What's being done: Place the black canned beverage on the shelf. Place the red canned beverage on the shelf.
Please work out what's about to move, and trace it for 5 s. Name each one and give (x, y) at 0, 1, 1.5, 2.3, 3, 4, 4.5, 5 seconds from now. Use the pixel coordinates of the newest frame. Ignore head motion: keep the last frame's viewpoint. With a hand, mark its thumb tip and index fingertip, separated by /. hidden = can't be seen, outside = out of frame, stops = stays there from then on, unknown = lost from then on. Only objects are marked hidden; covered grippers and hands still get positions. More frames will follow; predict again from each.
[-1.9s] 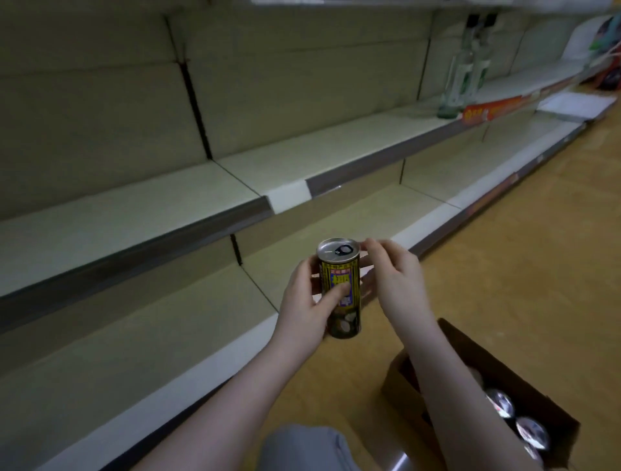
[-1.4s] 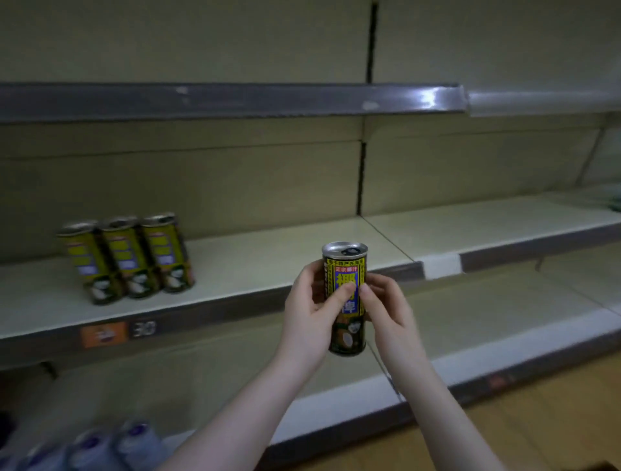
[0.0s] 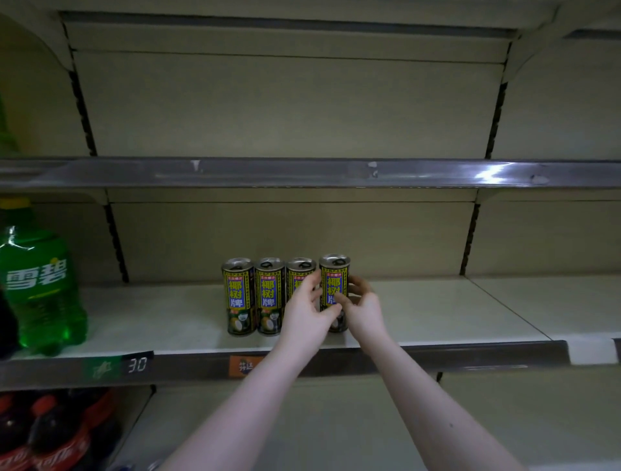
left hand: (338, 306)/(322, 270) (367, 303)/(360, 288) (514, 325)/(512, 318) outside outside outside outside outside
right hand: (337, 296)/(343, 279) (376, 286)/(376, 274) (534, 331)/(508, 304) outside outside outside outside outside

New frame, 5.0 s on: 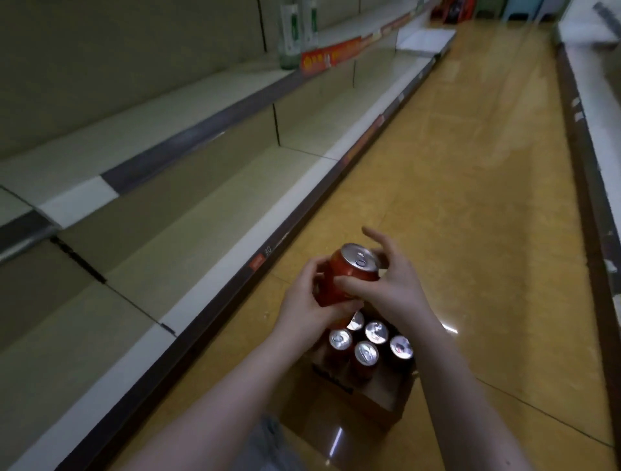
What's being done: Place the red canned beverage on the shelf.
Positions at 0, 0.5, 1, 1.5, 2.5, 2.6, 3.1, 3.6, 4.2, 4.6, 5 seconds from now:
red herbal tea can: (348, 277) (128, 243) outside outside outside outside outside stops
left hand: (364, 302)/(341, 259) (155, 245)/(102, 218) outside outside outside outside outside (256, 254)/(252, 240) (343, 322)/(339, 309) (336, 350)/(334, 334) (341, 353)/(338, 329)
right hand: (333, 281)/(355, 226) (150, 226)/(139, 215) outside outside outside outside outside (291, 248)/(276, 234) (364, 341)/(373, 330) (355, 364)/(367, 340) (361, 362)/(375, 339)

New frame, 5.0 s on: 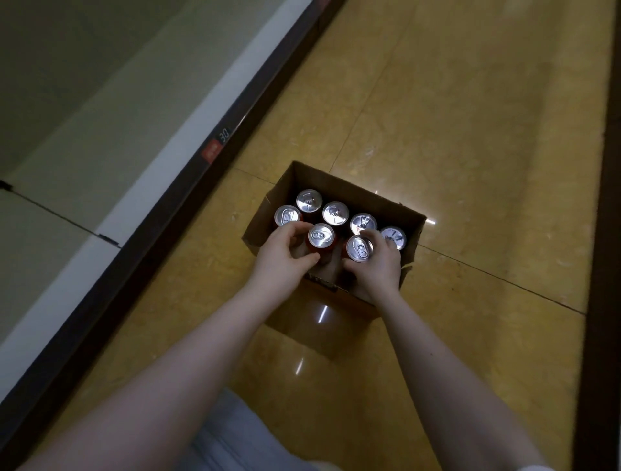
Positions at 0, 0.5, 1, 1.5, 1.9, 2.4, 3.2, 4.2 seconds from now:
red herbal tea can: (358, 253) (347, 183) outside hidden hidden hidden hidden hidden
left hand: (319, 253)/(314, 224) (355, 223)/(323, 166) outside unknown
right hand: (344, 259)/(360, 232) (324, 186)/(347, 131) outside unknown

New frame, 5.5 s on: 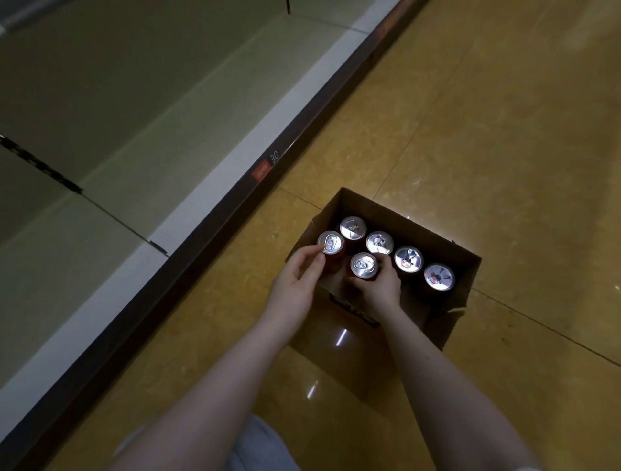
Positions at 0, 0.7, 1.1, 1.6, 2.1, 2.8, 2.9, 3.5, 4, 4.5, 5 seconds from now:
red herbal tea can: (363, 271) (364, 205) (205, 114) hidden outside outside outside outside outside stops
left hand: (322, 253)/(328, 241) (363, 235)/(335, 176) (239, 161)/(168, 65) unknown
right hand: (348, 278)/(370, 256) (357, 208)/(376, 146) (183, 116)/(234, 7) unknown

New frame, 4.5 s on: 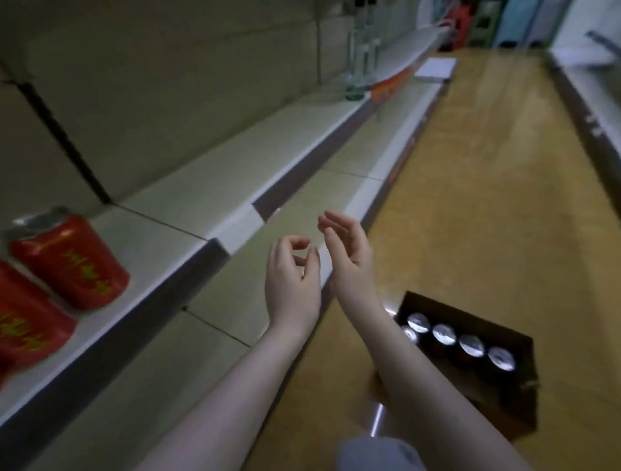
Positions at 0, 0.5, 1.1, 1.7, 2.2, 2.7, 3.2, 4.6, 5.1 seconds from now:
red herbal tea can: (409, 336) (409, 336) (409, 336) (409, 337) (406, 337) (421, 332) (409, 258) (148, 209) (118, 219)
left hand: (312, 244)/(310, 241) (419, 305)/(412, 299) (426, 321)/(416, 309) (419, 352)/(397, 338) (410, 347)/(392, 335) (428, 335)/(403, 321) (425, 248)/(394, 248) (149, 224)/(101, 194) (173, 214)/(132, 196)
right hand: (326, 229)/(324, 213) (439, 276)/(434, 264) (467, 283)/(461, 272) (441, 333)/(436, 328) (416, 345)/(413, 335) (432, 339)/(427, 329) (431, 256)/(416, 238) (154, 223)/(159, 196) unknown

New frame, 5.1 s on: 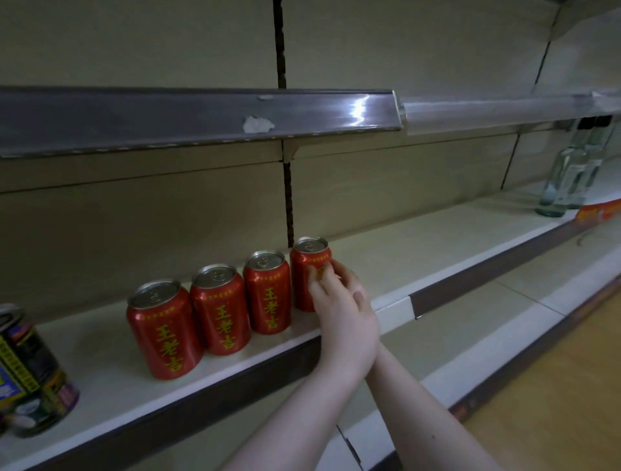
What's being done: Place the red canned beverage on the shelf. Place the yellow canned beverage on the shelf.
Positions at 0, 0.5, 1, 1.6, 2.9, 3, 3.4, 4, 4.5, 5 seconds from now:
left hand: (352, 286)/(327, 260) (352, 284)/(343, 272) (547, 318)/(545, 315) outside outside outside (607, 443)/(594, 439) (592, 434)/(583, 428) outside/(601, 443) outside/(599, 452)

